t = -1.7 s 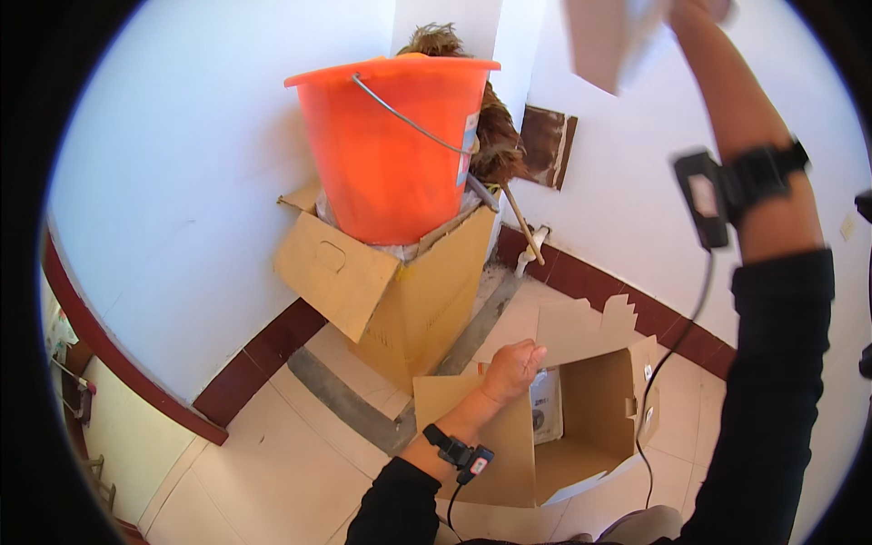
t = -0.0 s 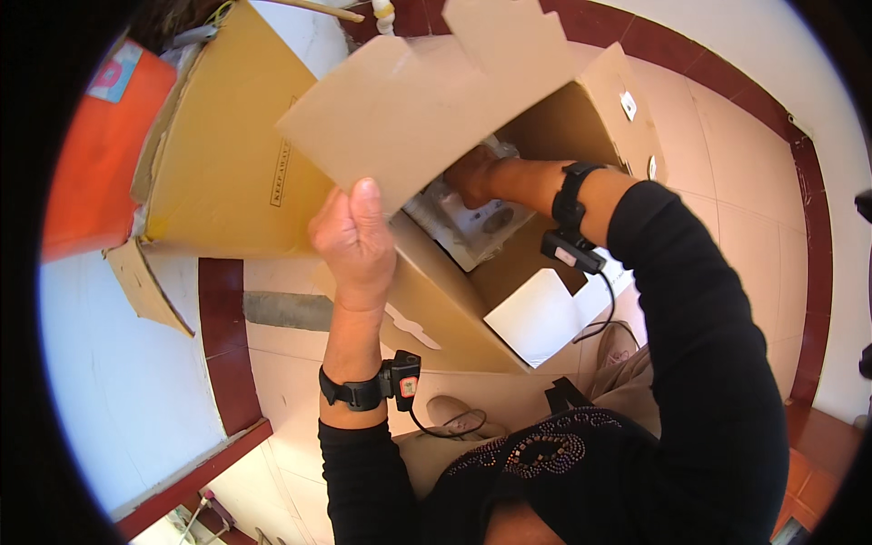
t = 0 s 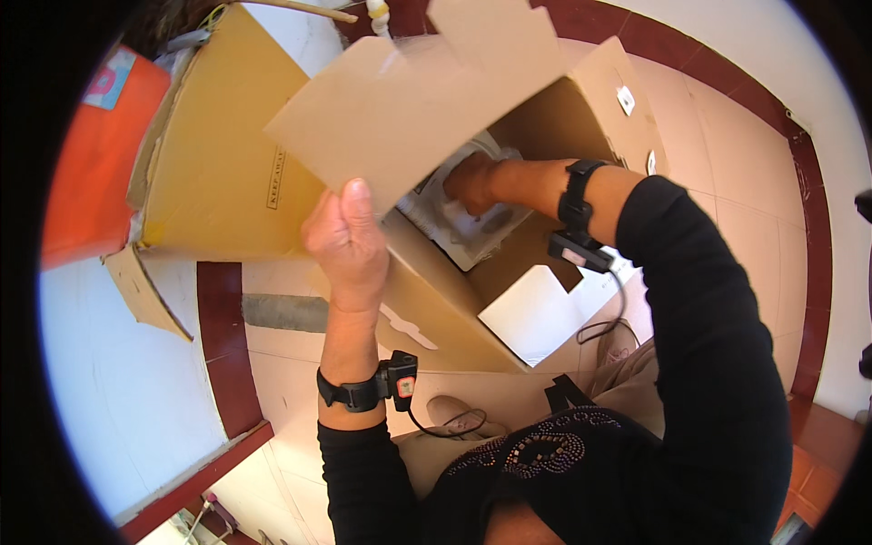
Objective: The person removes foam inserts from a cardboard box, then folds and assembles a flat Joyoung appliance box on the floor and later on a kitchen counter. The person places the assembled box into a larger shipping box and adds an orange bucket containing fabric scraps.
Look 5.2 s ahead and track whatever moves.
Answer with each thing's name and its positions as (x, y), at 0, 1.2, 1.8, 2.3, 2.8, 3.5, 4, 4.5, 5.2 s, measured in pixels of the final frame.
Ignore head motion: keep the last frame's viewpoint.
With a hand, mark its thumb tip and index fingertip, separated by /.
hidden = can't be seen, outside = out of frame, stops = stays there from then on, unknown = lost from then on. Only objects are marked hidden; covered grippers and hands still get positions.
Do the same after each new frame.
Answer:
white and orange Joyoung cardboard box: (507, 229) (525, 239) (503, 243) (514, 232) (526, 252) (275, 450) (272, 508) (336, 369) (479, 250)
clear plastic bag with manual: (467, 215) (496, 226) (491, 219) (492, 219) (488, 211) hidden hidden hidden hidden
left hand: (352, 183)/(356, 215) (403, 177)/(401, 189) (401, 191)/(399, 211) (424, 180)/(417, 201) (437, 195)/(429, 210) (168, 349)/(190, 349) (173, 417)/(192, 413) (240, 298)/(253, 308) (371, 198)/(372, 211)
right hand: (475, 208)/(457, 197) (483, 196)/(467, 193) (468, 169)/(455, 161) (468, 173)/(457, 163) (518, 196)/(508, 190) unknown

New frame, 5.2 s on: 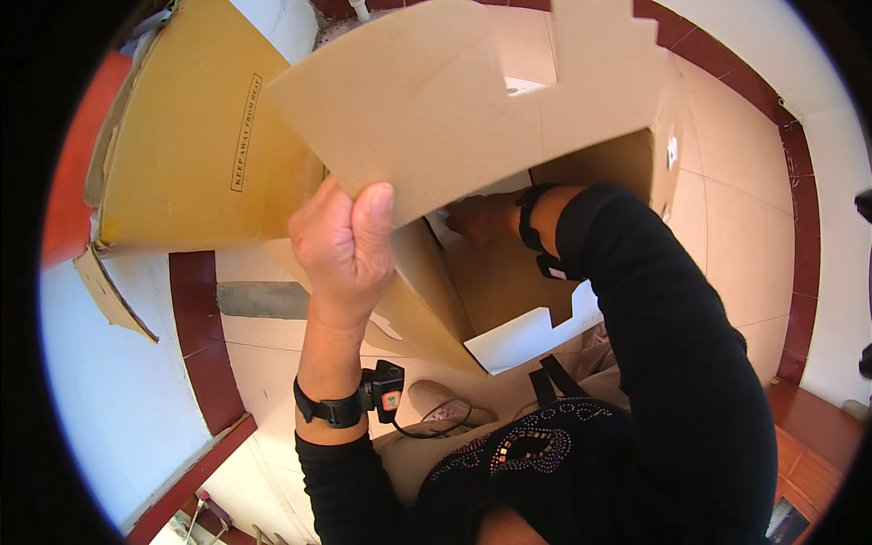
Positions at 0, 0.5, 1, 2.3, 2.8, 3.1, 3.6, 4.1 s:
white and orange Joyoung cardboard box: (511, 238) (409, 193) (366, 299) (291, 439) (293, 431) (300, 427) (357, 443) (373, 434)
white foam insert with round recess: (450, 221) (441, 201) (450, 213) hidden hidden hidden hidden hidden
left hand: (377, 182)/(373, 197) (321, 142)/(328, 145) (244, 178)/(254, 205) (178, 376)/(201, 374) (199, 367)/(220, 366) (196, 357)/(216, 355) (267, 391)/(275, 380) (338, 470)/(319, 463)
right hand: (473, 242)/(464, 229) (444, 194)/(443, 184) (438, 219)/(436, 218) unknown

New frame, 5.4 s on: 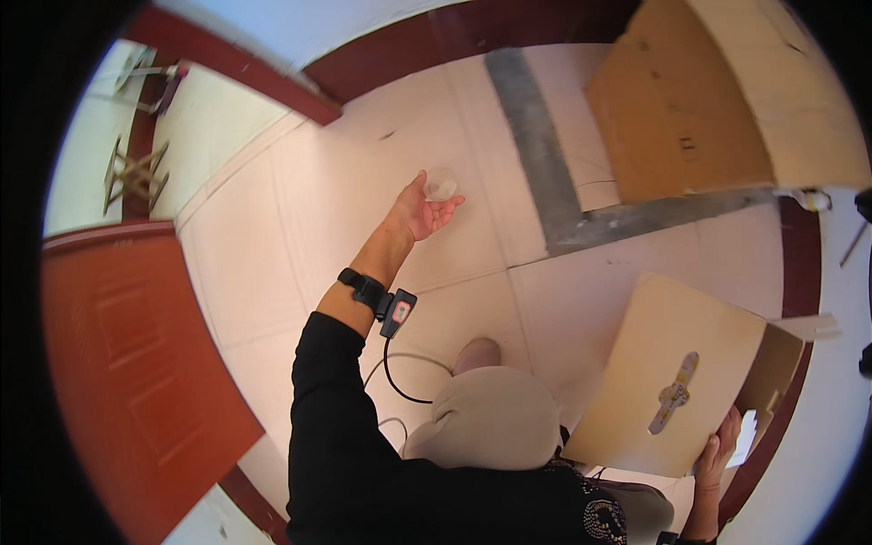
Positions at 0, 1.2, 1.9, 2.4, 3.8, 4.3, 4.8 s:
white and orange Joyoung cardboard box: (681, 381) (817, 397) (806, 453) (804, 437) (781, 429) (779, 428) (800, 438)
left hand: (420, 169)/(441, 183) (725, 134)/(716, 148) (773, 473)/(789, 459) (768, 475)/(779, 472) (753, 470)/(756, 469) (750, 469)/(756, 465) (767, 469)/(779, 461)
right hand: (716, 435)/(719, 406) (800, 438)/(812, 419) (755, 525)/(766, 516) (759, 504)/(763, 496) (743, 498)/(743, 493) (745, 497)/(746, 491) (778, 483)/(785, 474)

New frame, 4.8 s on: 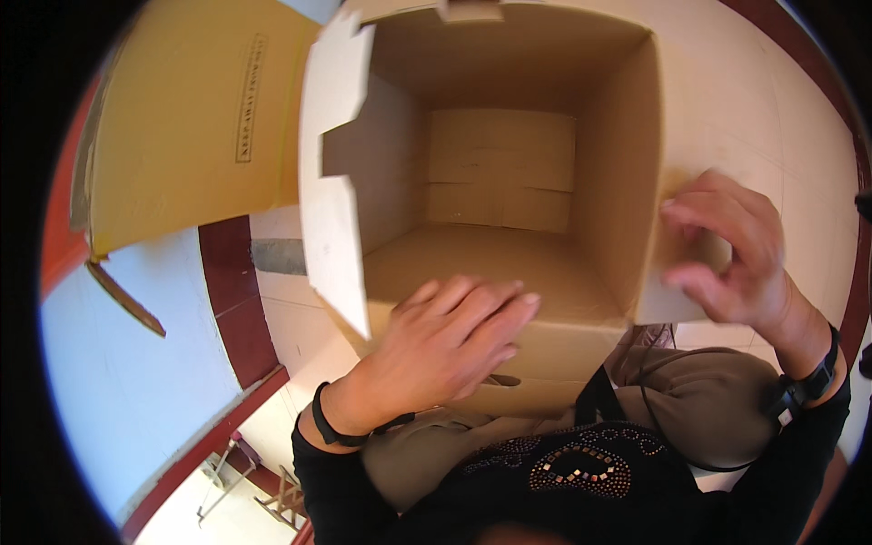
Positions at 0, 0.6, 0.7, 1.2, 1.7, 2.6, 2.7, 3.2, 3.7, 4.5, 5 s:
white and orange Joyoung cardboard box: (497, 191) (430, 174) (440, 190) (287, 143) (224, 81) (223, 256) (219, 257) (366, 188) (480, 171) (508, 160) (557, 188)
left hand: (509, 350)/(523, 299) (329, 291)/(339, 262) (341, 264)/(355, 242) (337, 299)/(320, 228) (184, 253)/(192, 158) (238, 290)/(207, 288) (237, 293)/(209, 292) (346, 262)/(326, 263) (422, 201)/(408, 204) (443, 231)/(448, 222) (520, 271)/(520, 274)
right hand: (655, 288)/(666, 225) (660, 171)/(629, 138) (651, 161)/(621, 128) (398, 274)/(333, 218) (198, 145)/(176, 98) (216, 268)/(223, 252) (211, 269)/(222, 258) (333, 238)/(346, 232) (403, 172)/(425, 169) (436, 154)/(456, 153) (472, 48)/(490, 49)

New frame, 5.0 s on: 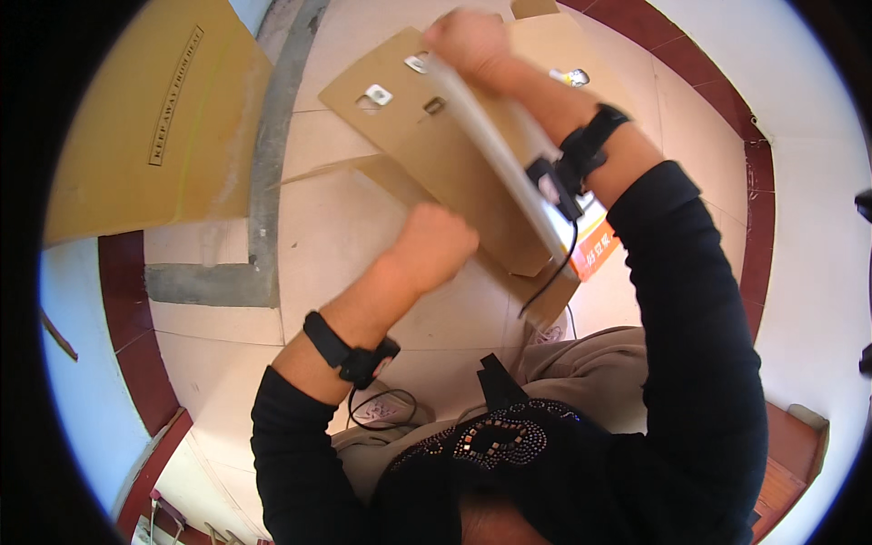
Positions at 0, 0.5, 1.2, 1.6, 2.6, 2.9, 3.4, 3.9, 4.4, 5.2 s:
white and orange Joyoung cardboard box: (490, 170) (492, 164) (628, 175) hidden (512, 93) (510, 97) (499, 119) (498, 125) (493, 120) (471, 108)
left hand: (448, 257)/(447, 260) (408, 256)/(411, 252) (262, 376)/(271, 334) unknown
right hand: (430, 37)/(444, 43) (651, 74)/(642, 31) (789, 148)/(797, 127) (792, 217)/(781, 218) (623, 112)/(628, 77) (603, 126)/(611, 101) (560, 104)/(567, 65) (527, 166)/(516, 113) (562, 199)/(552, 146) (505, 207)/(527, 155)

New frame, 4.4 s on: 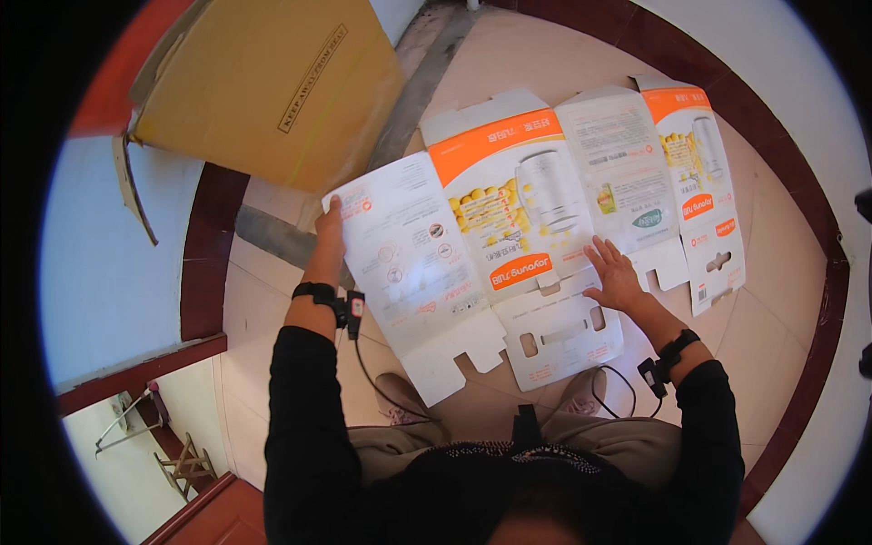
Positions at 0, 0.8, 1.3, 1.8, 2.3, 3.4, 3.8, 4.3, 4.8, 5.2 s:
white and orange Joyoung cardboard box: (545, 218) (528, 202) (543, 204) (556, 197) (543, 203) (556, 184) stops
left hand: (336, 194)/(343, 205) (348, 205)/(329, 206) (410, 196)/(425, 152) (409, 191)/(430, 150) (410, 214)/(436, 174) (412, 203)/(440, 166) (406, 209)/(435, 173) (402, 216)/(430, 178) unknown
right hand: (589, 294)/(588, 249) (544, 294)/(569, 251) (606, 268)/(623, 241) (586, 294)/(593, 271) (549, 290)/(554, 266) (520, 273)/(533, 248) (523, 288)/(530, 254) (522, 290)/(527, 256) (519, 294)/(524, 260) (530, 281)/(532, 247)

